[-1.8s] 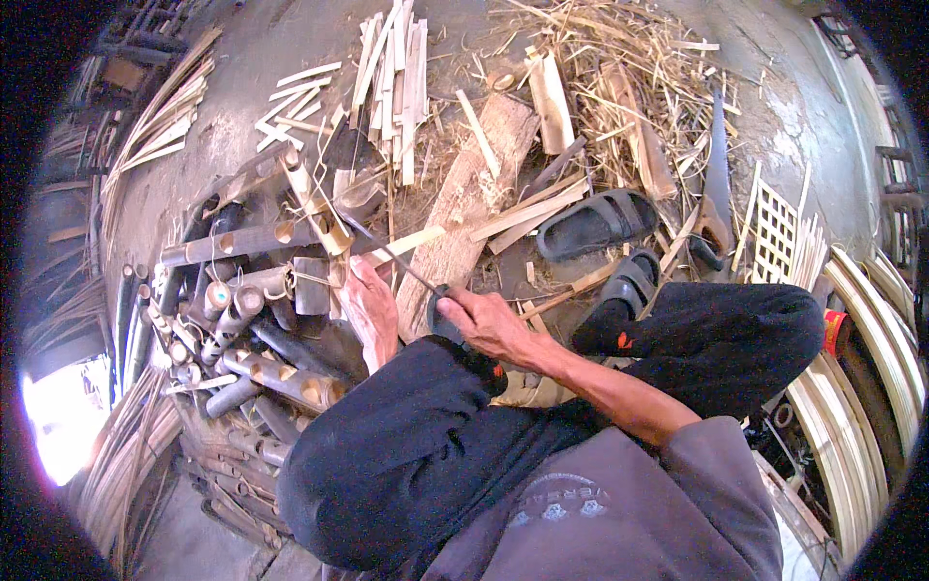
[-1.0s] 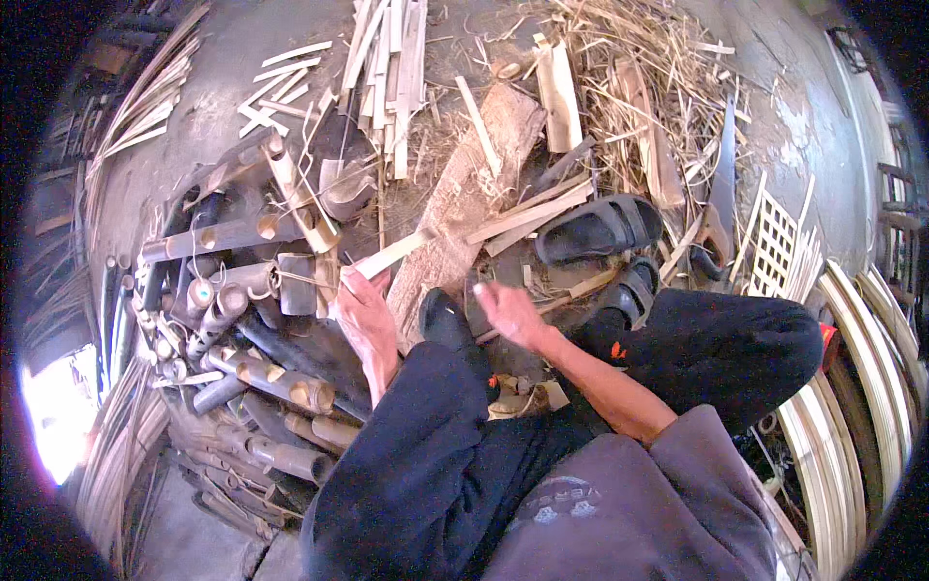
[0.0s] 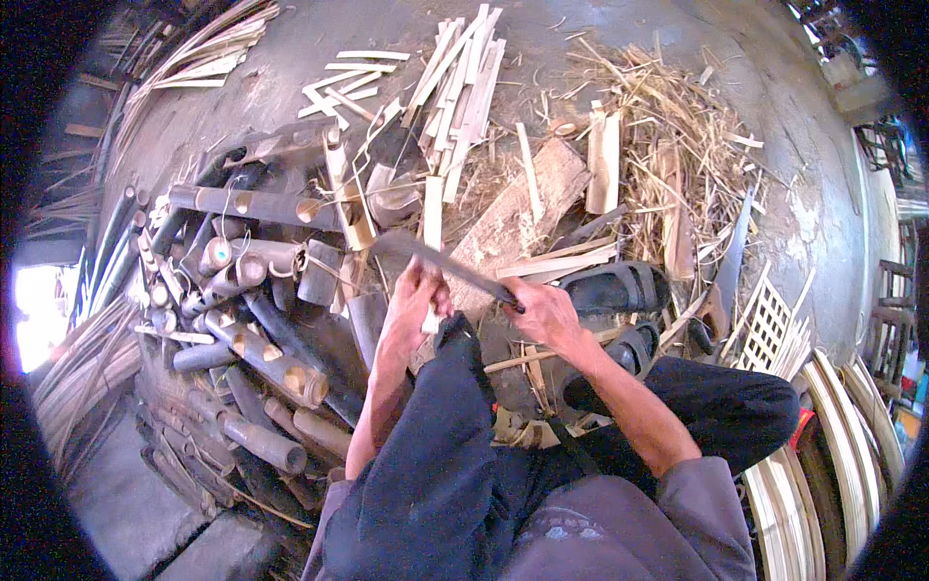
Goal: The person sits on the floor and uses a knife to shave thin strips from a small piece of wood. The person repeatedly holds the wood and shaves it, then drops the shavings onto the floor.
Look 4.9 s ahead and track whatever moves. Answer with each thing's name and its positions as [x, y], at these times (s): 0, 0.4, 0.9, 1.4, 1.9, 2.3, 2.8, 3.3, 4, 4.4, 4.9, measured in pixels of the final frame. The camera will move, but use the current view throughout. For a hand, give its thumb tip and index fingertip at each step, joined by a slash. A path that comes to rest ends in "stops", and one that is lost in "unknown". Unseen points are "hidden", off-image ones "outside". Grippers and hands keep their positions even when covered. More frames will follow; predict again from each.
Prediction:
long knife with dark handle: [453, 267] [565, 159] [570, 244] [621, 238] [602, 249] [543, 287] [515, 280] [427, 275] [483, 268] [514, 261] [501, 244]
short pale bamboo strip: [433, 247] [449, 283] [337, 114] [361, 96] stops
short pale bamboo strip: [552, 264] [552, 264] [552, 264] [567, 261] [459, 218] [442, 248] [450, 249] [438, 262] [436, 261] [408, 212] [467, 260]
left hand: [437, 269]/[438, 261] [439, 340]/[450, 315] [351, 126]/[344, 132] [533, 276]/[538, 260] [465, 212]/[472, 205] [381, 236]/[386, 227] [402, 238]/[383, 231] [413, 254]/[412, 261] [417, 249]/[430, 254] [453, 239]/[438, 223] [469, 310]/[473, 299]
right hand: [504, 308]/[505, 286] [577, 204]/[585, 205] [588, 311]/[587, 302] [611, 313]/[608, 308] [589, 314]/[586, 306] [543, 323]/[550, 324] [530, 325]/[540, 340] [477, 326]/[487, 336] [507, 304]/[517, 318] [528, 303]/[540, 307] [557, 254]/[567, 252]

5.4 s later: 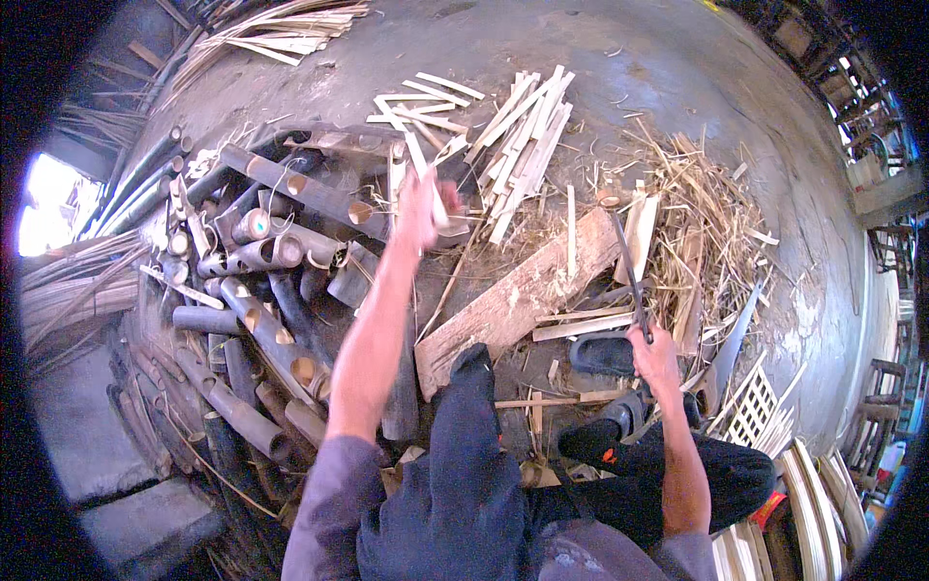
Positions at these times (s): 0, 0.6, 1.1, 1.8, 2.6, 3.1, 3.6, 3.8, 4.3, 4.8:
long knife with dark handle: [630, 273] [515, 357] [507, 367] [537, 291] [493, 319] [512, 260] [471, 306] [568, 279] [639, 239] [528, 277]
short pale bamboo strip: [421, 167] [411, 125] stops
bamboo slat with brown back: [584, 325] [584, 325] [595, 321] [528, 288] [527, 295] [518, 348] [506, 287] [503, 315] [509, 312] [448, 324]
left hand: [428, 175]/[439, 184] [512, 273]/[513, 261] [552, 329]/[562, 314] [505, 328]/[510, 319] [496, 319]/[503, 311] [494, 332]/[517, 327] [482, 300]/[499, 301] [480, 333]/[500, 323] [477, 361]/[481, 323] [439, 357]/[430, 321]
right hand: [630, 330]/[633, 338] [528, 400]/[535, 402] [513, 411]/[525, 395] [570, 340]/[584, 327] [549, 345]/[558, 332] [562, 313]/[570, 298] [542, 336]/[547, 324] [589, 295]/[597, 294] [607, 278]/[617, 282] [540, 306]/[553, 289]

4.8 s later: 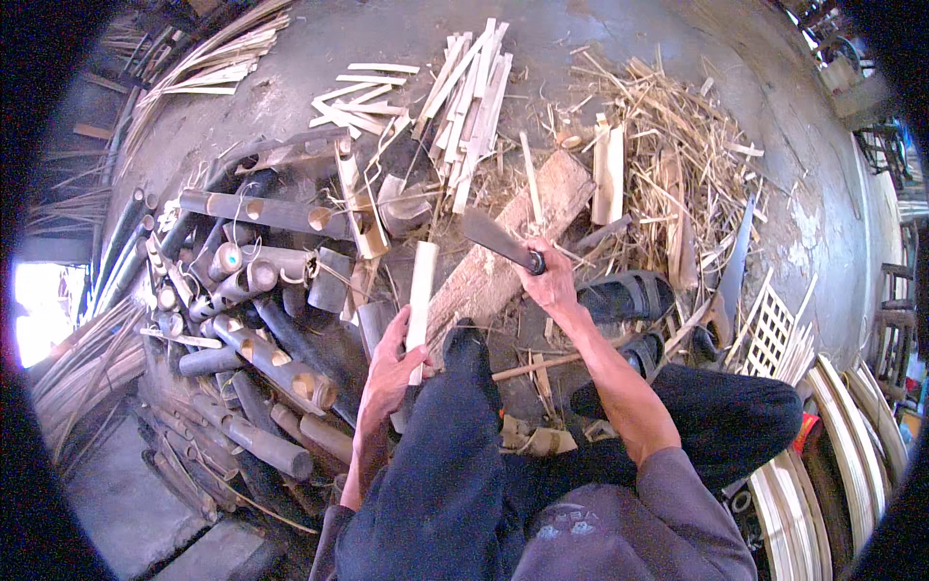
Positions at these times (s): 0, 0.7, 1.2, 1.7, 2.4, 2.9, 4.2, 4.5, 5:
long knife with dark handle: [501, 241] [515, 282] [519, 285] [436, 275] [510, 314] [521, 308] [512, 313] [510, 286] [490, 297]
bamboo slat with brown back: [421, 309] [424, 286] [453, 264] [469, 282] [471, 280] [465, 284] [463, 290] [467, 291] [436, 324]
left hand: [426, 343]/[411, 309] [403, 315]/[376, 278] [406, 267]/[414, 263] [432, 277]/[440, 283] [438, 276]/[441, 298] [434, 277]/[437, 299] [442, 288]/[443, 288] [482, 279]/[460, 249] [421, 295]/[454, 306]
right hand: [520, 268]/[529, 248] [530, 333]/[540, 312] [530, 333]/[537, 317] [483, 335]/[490, 328] [512, 336]/[518, 336] [530, 337]/[539, 333] [521, 324]/[532, 332] [528, 323]/[530, 331] [514, 332]/[526, 337]

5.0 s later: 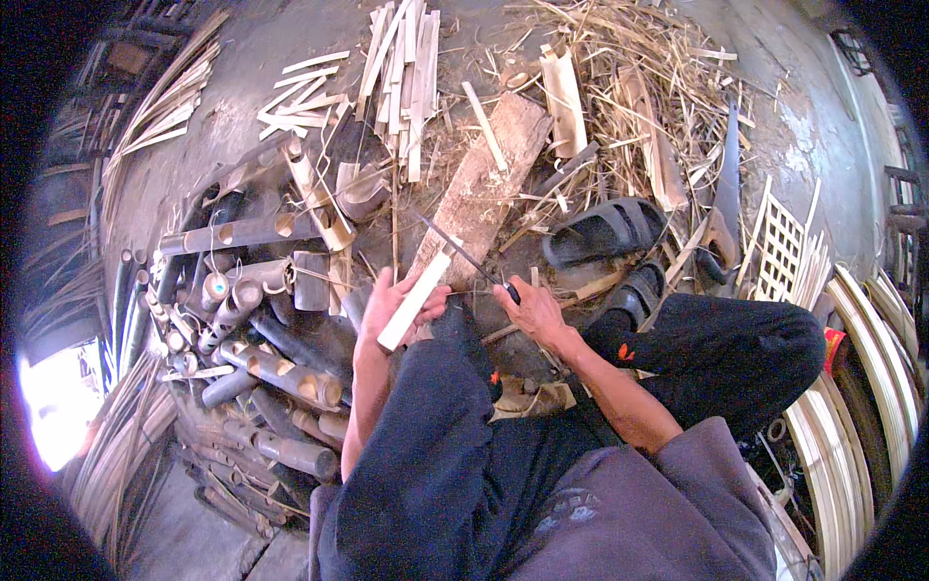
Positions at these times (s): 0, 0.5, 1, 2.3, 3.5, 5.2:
long knife with dark handle: [467, 257] [434, 280] [428, 275] [483, 233] [444, 202] [440, 208]
bamboo slat with brown back: [415, 298] [418, 266] [418, 264] [441, 274] [451, 243] [465, 251]
left hand: [393, 272]/[430, 275] [368, 279]/[382, 278] [369, 275]/[388, 276] [431, 255]/[450, 255] [466, 244]/[452, 232] [479, 260]/[467, 233]
right hand: [498, 289]/[515, 291] [471, 306]/[488, 298] [480, 303]/[494, 303] [515, 269]/[531, 276] [485, 251]/[488, 296] [482, 279]/[475, 247]

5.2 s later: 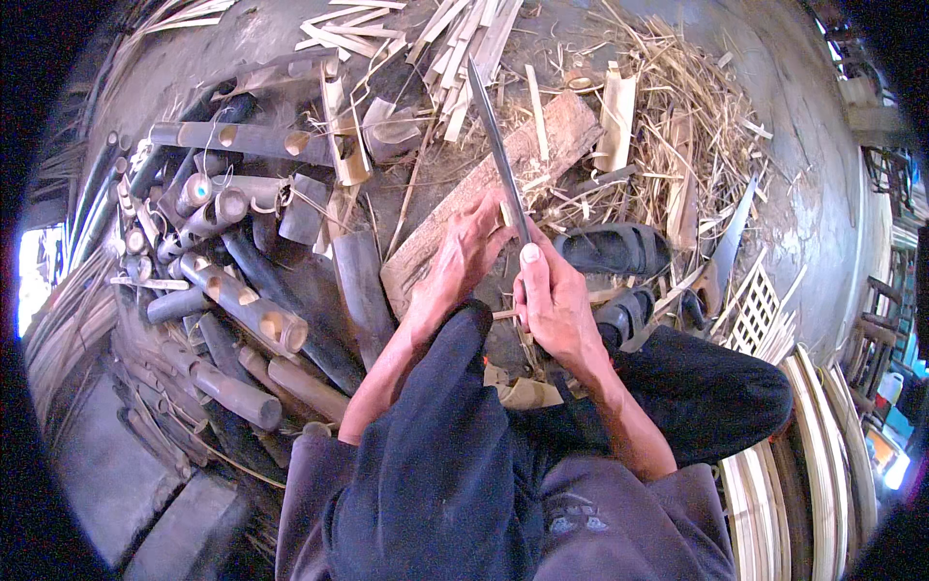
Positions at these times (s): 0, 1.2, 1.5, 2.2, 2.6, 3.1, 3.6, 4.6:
long knife with dark handle: [502, 167] [422, 200] [500, 242] [507, 258] [522, 220] [524, 164] [522, 170] [513, 149]
bamboo slat with brown back: [504, 218] [469, 228] [455, 220] [450, 221] [464, 196] [511, 210] [513, 210] [516, 205]
left hand: [513, 232]/[513, 201] [441, 228]/[439, 231] [396, 213]/[407, 232] [393, 212]/[395, 221] [442, 183]/[437, 156] [517, 223]/[512, 203] [519, 226]/[518, 201] [520, 219]/[519, 185]
right hand: [526, 250]/[519, 216] [476, 274]/[482, 268] [498, 270]/[494, 284] [509, 282]/[510, 289] [536, 268]/[534, 250] [555, 231]/[533, 273] [553, 234]/[531, 275] [534, 244]/[531, 209]

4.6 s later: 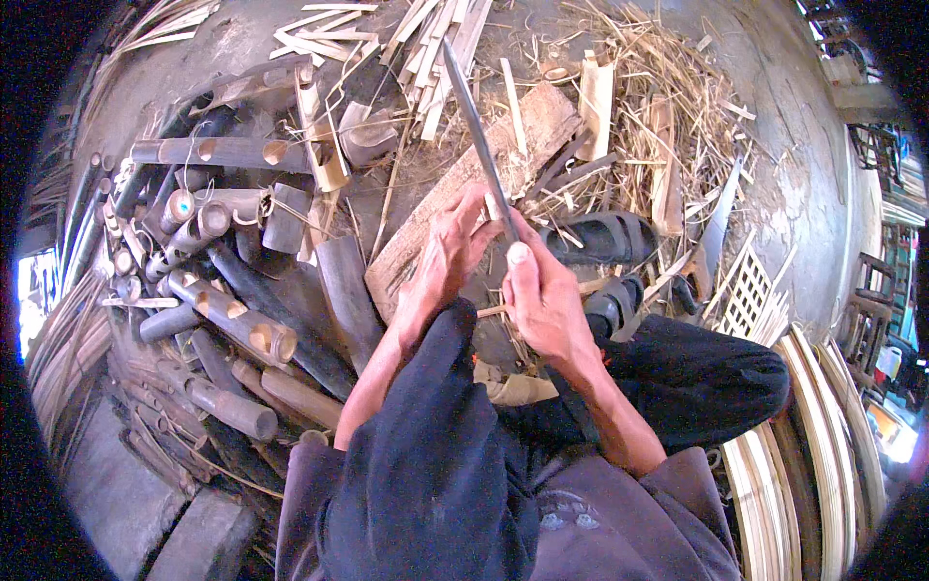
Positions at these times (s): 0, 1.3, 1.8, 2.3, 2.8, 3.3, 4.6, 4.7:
long knife with dark handle: [483, 153] [452, 175] [481, 162] [487, 203] [456, 224] [513, 242] [474, 222] [498, 215]
bamboo slat with brown back: [492, 209] [469, 223] [499, 215] [504, 217] [463, 224] [409, 167] [413, 189] [432, 159]
thin split bamboo piece: hidden hidden hidden hidden hidden [404, 213] [375, 204] [375, 204]
left hand: [497, 223]/[494, 189] [447, 246]/[424, 215] [517, 183]/[506, 161] [546, 177]/[528, 166] [517, 171]/[498, 166] [356, 146]/[346, 167] [449, 193]/[445, 181] [446, 197]/[445, 192]
right hand: [510, 248]/[506, 212] [487, 259]/[499, 223] [511, 233]/[516, 221] [495, 245]/[496, 247] [500, 260]/[507, 251] [512, 276]/[518, 274] [495, 259]/[493, 278] [512, 257]/[510, 273]

